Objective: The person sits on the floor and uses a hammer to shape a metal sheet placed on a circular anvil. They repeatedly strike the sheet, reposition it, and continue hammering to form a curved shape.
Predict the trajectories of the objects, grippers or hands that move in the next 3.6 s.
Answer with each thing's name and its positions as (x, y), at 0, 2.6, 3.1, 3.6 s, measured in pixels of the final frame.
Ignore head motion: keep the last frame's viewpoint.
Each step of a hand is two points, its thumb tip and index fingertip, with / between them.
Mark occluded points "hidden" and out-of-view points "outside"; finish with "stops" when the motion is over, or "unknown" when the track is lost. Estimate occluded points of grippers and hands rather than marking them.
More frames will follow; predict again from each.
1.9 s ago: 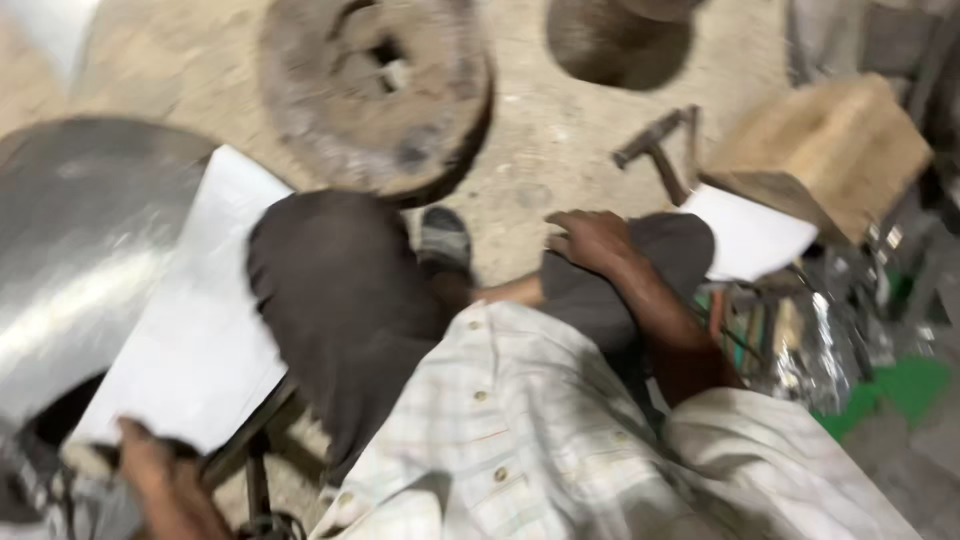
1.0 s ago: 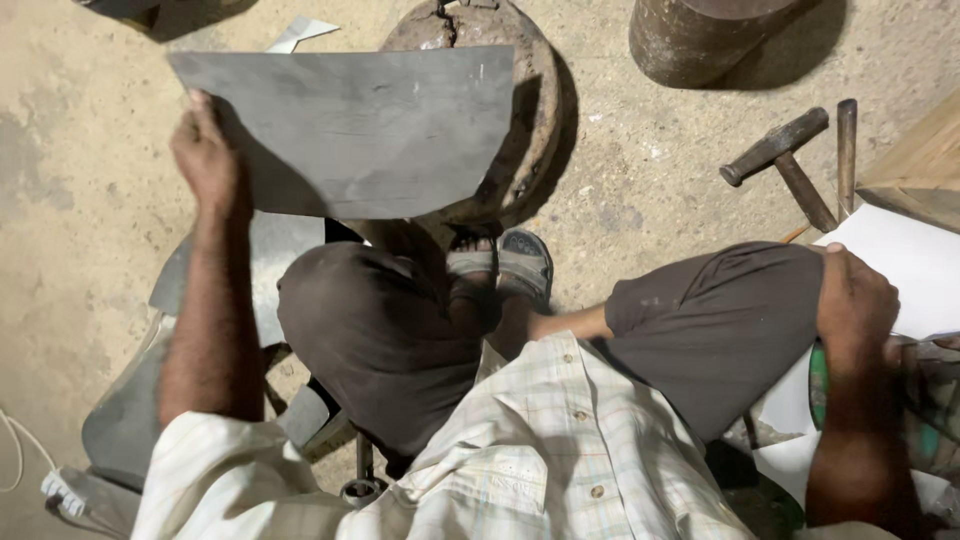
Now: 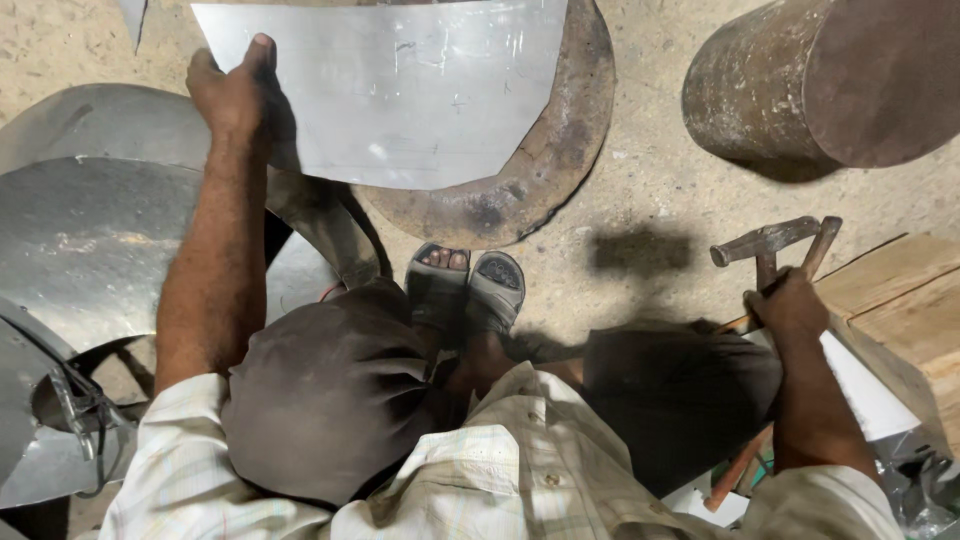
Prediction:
curved-edge silver metal sheet: (402, 87) hidden hidden (436, 105)
steel hammer with wooden handle: (766, 266) (944, 318) (729, 123) (591, 99)
right hand: (740, 292)/(777, 275) (809, 297)/(752, 187) (689, 179)/(686, 162) (577, 158)/(598, 126)

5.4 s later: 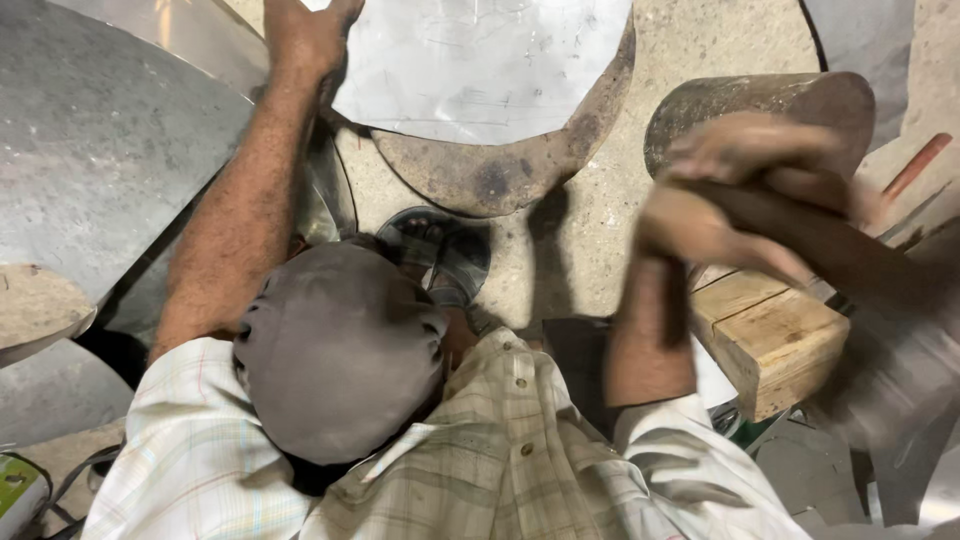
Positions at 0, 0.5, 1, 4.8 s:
steel hammer with wooden handle: (855, 270) (916, 216) (597, 129) (629, 77)
right hand: (744, 220)/(721, 142) (828, 240)/(817, 184) (556, 171)/(562, 190) (631, 125)/(597, 127)

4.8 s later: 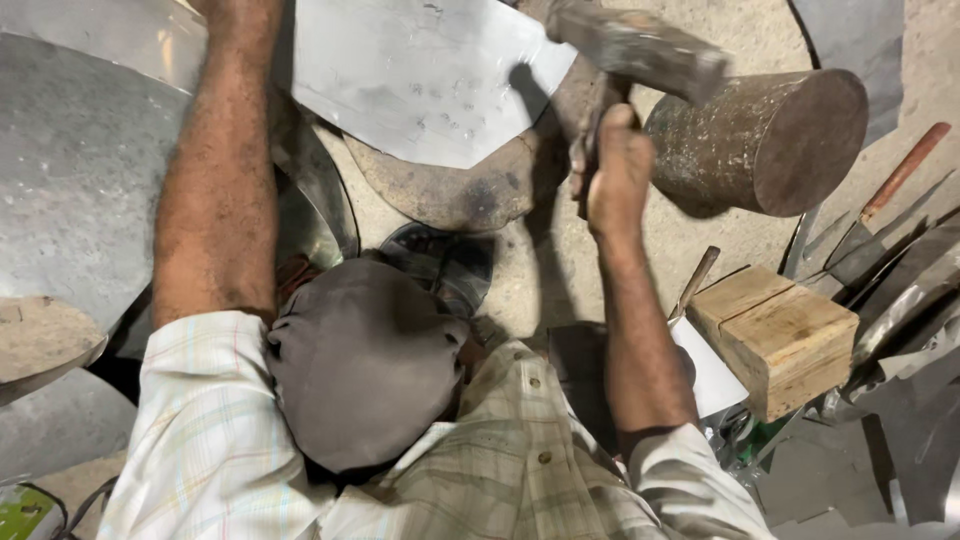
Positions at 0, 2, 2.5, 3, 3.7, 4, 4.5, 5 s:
steel hammer with wooden handle: (618, 83) (868, 223) (806, 161) (554, 159) (547, 194) (913, 296) (588, 136) (517, 210)
right hand: (623, 130)/(590, 133) (765, 255)/(716, 197) (750, 220)/(708, 185) (531, 195)/(540, 188) (534, 218)/(537, 205) (912, 312)/(900, 241) (574, 177)/(567, 177) (503, 249)/(521, 233)

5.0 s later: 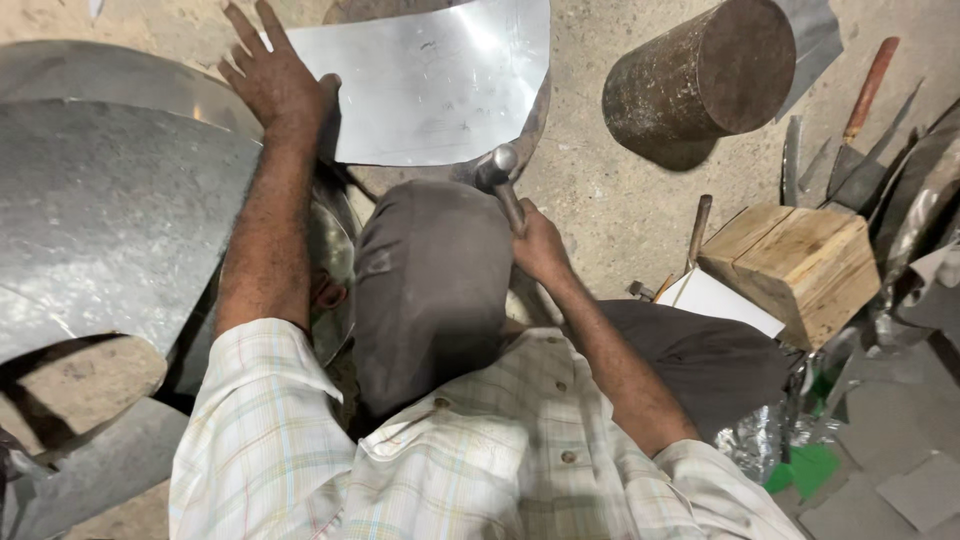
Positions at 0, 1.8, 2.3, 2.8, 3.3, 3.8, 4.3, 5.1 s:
curved-edge silver metal sheet: (423, 87) (435, 89) (449, 77) (437, 90) (435, 89) (435, 87) (442, 89) (442, 83)
steel hammer with wooden handle: (506, 192) (487, 188) (485, 194) (526, 196) (569, 111) (480, 107) outside (507, 105)
left hand: (337, 79)/(257, 3) (287, 78)/(256, 31) (353, 18)/outside (322, 55)/(256, 56) (313, 57)/(266, 63) (319, 58)/(257, 67) (322, 58)/(270, 70) (324, 56)/(272, 68)
right hand: (502, 230)/(515, 214) (487, 229)/(505, 197) (485, 236)/(504, 206) (513, 223)/(518, 226) (561, 154)/(557, 160) (468, 125)/(495, 121) outside (511, 149)/(529, 108)

